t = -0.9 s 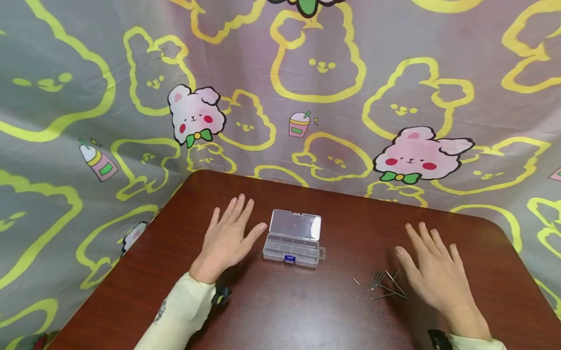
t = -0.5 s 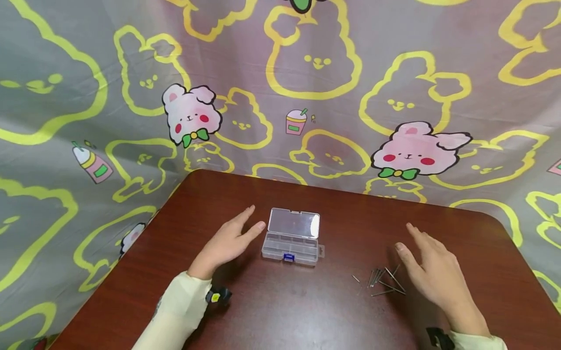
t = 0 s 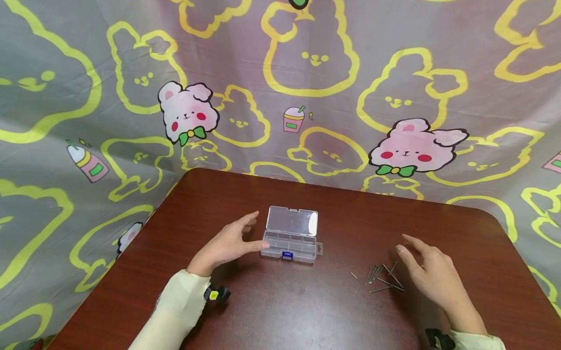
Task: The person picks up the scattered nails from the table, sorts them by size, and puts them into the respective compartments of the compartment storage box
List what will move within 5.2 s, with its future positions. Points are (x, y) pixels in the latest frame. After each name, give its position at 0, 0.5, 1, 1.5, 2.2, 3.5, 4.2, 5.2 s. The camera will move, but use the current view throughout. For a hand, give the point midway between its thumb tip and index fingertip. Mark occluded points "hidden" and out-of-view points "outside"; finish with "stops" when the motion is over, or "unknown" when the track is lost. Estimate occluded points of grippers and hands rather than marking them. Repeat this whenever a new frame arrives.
long steel nail: (393, 276) (393, 276) (393, 276) (393, 276) (392, 274) (391, 272) (393, 271) (379, 255)
left hand: (262, 229) (267, 233) (270, 235) (271, 239) stops
right hand: (400, 240) (401, 252) (402, 267) (402, 277) (399, 280) (398, 282) (399, 281) (384, 264)

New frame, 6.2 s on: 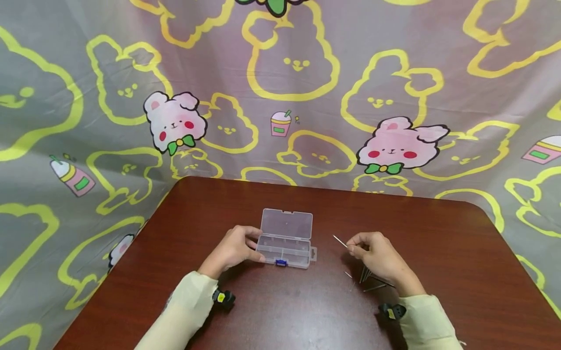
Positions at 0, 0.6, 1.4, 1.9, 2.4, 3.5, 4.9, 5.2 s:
long steel nail: (341, 242) (322, 242) (304, 241) (292, 241) (292, 246) stops
right hand: (349, 249) (329, 248) (309, 245) (301, 244) (301, 246) (302, 240) (359, 261) (369, 267)

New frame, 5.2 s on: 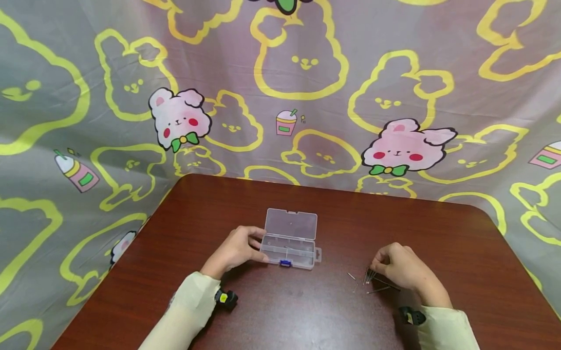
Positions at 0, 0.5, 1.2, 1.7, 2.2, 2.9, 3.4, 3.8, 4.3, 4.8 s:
long steel nail: (387, 284) (387, 284) (385, 283) (385, 280) (386, 270) (373, 260) (363, 255) (356, 250) (343, 247) (329, 244)
right hand: (374, 269) (390, 281) (396, 288) (396, 288) (400, 279) (386, 268) (372, 262) (367, 257) (353, 255) (340, 252)

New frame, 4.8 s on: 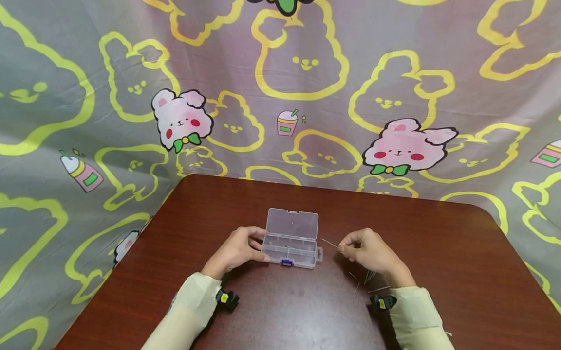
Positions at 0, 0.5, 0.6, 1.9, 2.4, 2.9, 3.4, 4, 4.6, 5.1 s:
long steel nail: (330, 243) (324, 242) (322, 242) (298, 241) (296, 248) stops
right hand: (342, 251) (333, 248) (331, 248) (307, 244) (311, 246) (309, 248) (312, 246) (343, 253) (361, 257) (376, 267)

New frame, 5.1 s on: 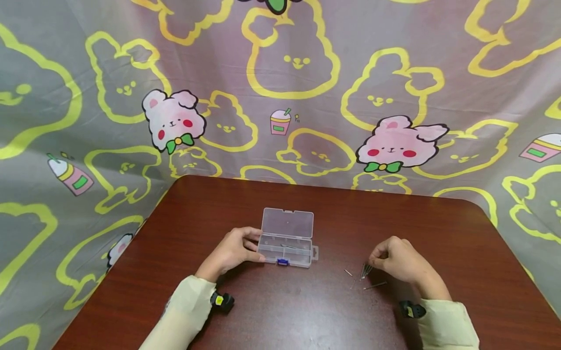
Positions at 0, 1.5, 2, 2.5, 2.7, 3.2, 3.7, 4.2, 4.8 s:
long steel nail: (375, 285) (372, 280) (364, 266) (359, 261) (355, 260) (350, 253) (343, 247) (339, 244) (331, 242)
right hand: (370, 264) (385, 286) (378, 271) (369, 266) (366, 264) (362, 258) (357, 254) (352, 251) (343, 248)

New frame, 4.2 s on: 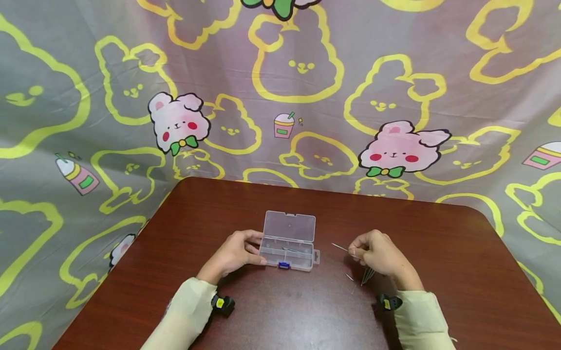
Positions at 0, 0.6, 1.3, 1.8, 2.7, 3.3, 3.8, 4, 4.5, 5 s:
long steel nail: (341, 248) (332, 246) (319, 244) (309, 242) (296, 244) (294, 249) stops
right hand: (354, 254) (345, 251) (330, 248) (318, 245) (306, 248) (308, 249) (303, 249) (310, 247) (337, 248) (363, 258)

